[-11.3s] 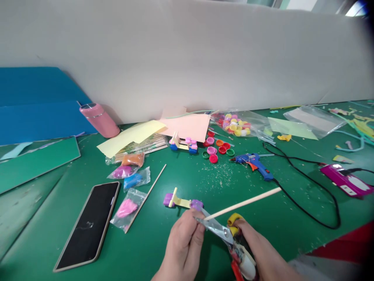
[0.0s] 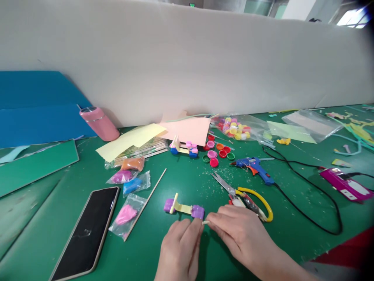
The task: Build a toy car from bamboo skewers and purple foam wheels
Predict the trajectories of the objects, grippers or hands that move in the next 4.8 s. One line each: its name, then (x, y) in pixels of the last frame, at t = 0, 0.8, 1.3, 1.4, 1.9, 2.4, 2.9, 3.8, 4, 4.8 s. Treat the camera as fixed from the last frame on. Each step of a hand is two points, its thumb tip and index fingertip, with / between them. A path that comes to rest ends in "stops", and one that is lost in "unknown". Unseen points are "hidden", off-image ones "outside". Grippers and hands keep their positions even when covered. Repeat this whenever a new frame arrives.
scissors with red and yellow handles: (241, 200) (241, 200) (241, 200) (241, 200) (239, 202) (245, 209) (238, 239) (238, 245) stops
long bamboo skewer: (207, 222) (231, 232) (210, 247) (208, 247) (198, 244) (199, 228) (196, 222) (198, 229) (195, 225) (184, 214)
short bamboo piece: hidden (198, 219) (207, 225) (207, 223) (200, 218) (200, 224) (199, 234) (202, 239) (201, 235) (197, 222)
left hand: (198, 236)/(208, 224) (198, 220)/(205, 229) (210, 226)/(213, 235) (209, 225)/(213, 234) (202, 218)/(210, 226) (201, 225)/(207, 226) (199, 236)/(210, 235) (202, 241)/(211, 236) unknown
right hand: (212, 223)/(211, 231) (220, 210)/(214, 220) (210, 218)/(204, 226) (210, 217)/(203, 224) (248, 216)/(243, 196) (252, 228)/(242, 202) (253, 271)/(235, 217) (238, 258)/(235, 244) (234, 258)/(236, 246) (240, 264)/(234, 237)

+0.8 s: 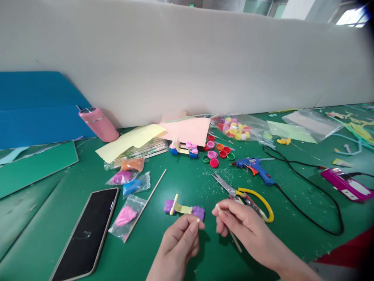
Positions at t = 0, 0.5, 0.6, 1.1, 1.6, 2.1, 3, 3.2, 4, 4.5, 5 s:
scissors with red and yellow handles: (241, 199) (241, 199) (241, 199) (239, 203) (245, 210) (239, 241) (239, 247) (238, 244) (237, 245) (235, 247) (235, 250)
long bamboo skewer: (231, 234) (211, 249) (208, 249) (198, 246) (199, 230) (196, 224) (198, 231) (195, 227) (184, 215) (182, 218) (182, 221)
short bamboo piece: (198, 221) (207, 227) (207, 225) (201, 220) (201, 225) (200, 236) (203, 241) (201, 237) (197, 224) stops
left hand: (198, 222)/(205, 230) (210, 227)/(214, 237) (210, 227)/(213, 236) (203, 219)/(210, 227) (201, 227)/(208, 228) (199, 238)/(211, 237) (202, 243)/(211, 239) unknown
right hand: (221, 211)/(215, 221) (210, 219)/(204, 228) (210, 219)/(204, 226) (248, 217)/(243, 197) (252, 230)/(243, 203) (254, 273)/(236, 219) (239, 260)/(236, 246) (235, 260)/(237, 247) (240, 266)/(235, 238) (236, 270)/(232, 240) (236, 273)/(233, 249)

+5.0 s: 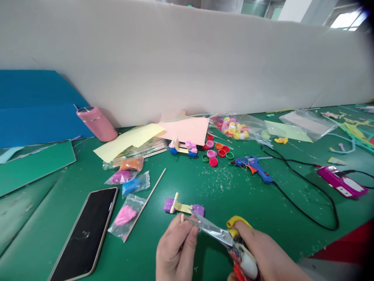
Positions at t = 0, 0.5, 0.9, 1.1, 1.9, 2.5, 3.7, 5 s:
scissors with red and yellow handles: (235, 247) (239, 236) (236, 243) (238, 243) (254, 200) stops
long bamboo skewer: (182, 219) (182, 216) (183, 216) (185, 216) (220, 275) (226, 247) hidden hidden
short bamboo piece: (197, 224) (201, 220) (197, 221) (199, 221) (227, 254) (198, 254) (149, 222) (180, 223)
left hand: (198, 227)/(207, 237) (199, 225)/(206, 223) (199, 225)/(205, 236) (203, 226)/(206, 240) (226, 253)/(227, 275) (198, 252)/(203, 268) (149, 228)/(154, 233) (184, 226)/(188, 235)
right hand: (236, 269)/(233, 246) (234, 258)/(232, 240) (236, 267)/(235, 247) (233, 259)/(237, 246) (224, 239)/(211, 235) (211, 252)/(205, 240) (236, 277)/(230, 270) unknown

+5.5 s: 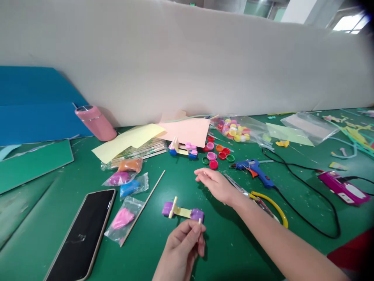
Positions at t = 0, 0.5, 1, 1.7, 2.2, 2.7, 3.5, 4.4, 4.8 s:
long bamboo skewer: hidden hidden (213, 248) (227, 247) (219, 224) (214, 222) (214, 224) (215, 227) (215, 227)
short bamboo piece: (200, 222) (198, 230) (210, 237) (206, 238) (200, 215) (198, 214) (198, 214) (199, 215) (204, 215)
left hand: (202, 225)/(205, 232) (201, 225)/(203, 231) (212, 238)/(212, 259) (209, 235)/(214, 250) (192, 230)/(189, 218) (195, 225)/(194, 212) (195, 225)/(194, 213) (195, 227)/(194, 214) (194, 230)/(191, 214)
right hand: (199, 174)/(194, 176) (204, 185)/(197, 191) (219, 242)/(198, 214) (212, 242)/(206, 242) (209, 219)/(205, 218) (206, 217)/(202, 217) (207, 218)/(201, 217) (208, 219)/(203, 216) (210, 218)/(205, 219)

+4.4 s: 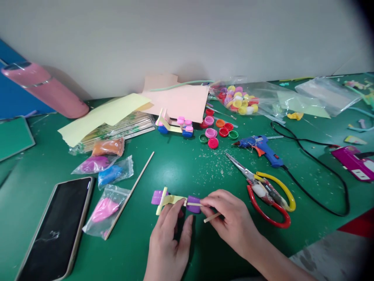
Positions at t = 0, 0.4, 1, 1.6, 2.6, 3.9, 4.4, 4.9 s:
long bamboo skewer: (213, 217) (213, 216) (225, 243) (249, 231) (242, 180) (214, 185) (215, 182) (218, 177)
short bamboo piece: (194, 205) (200, 203) (201, 237) (210, 241) (211, 220) (209, 218) (210, 206) (210, 203)
left hand: (190, 217)/(188, 203) (188, 221)/(185, 203) (195, 247)/(201, 249) (208, 241)/(210, 260) (216, 225)/(217, 246) (212, 209)/(222, 220) (212, 207)/(222, 216) (211, 208)/(222, 216)
right hand: (205, 209)/(199, 205) (207, 206)/(202, 208) (209, 237)/(207, 245) (219, 239)/(210, 214) (215, 213)/(194, 204) (208, 199)/(205, 204) (206, 194)/(208, 202) (209, 190)/(208, 198)

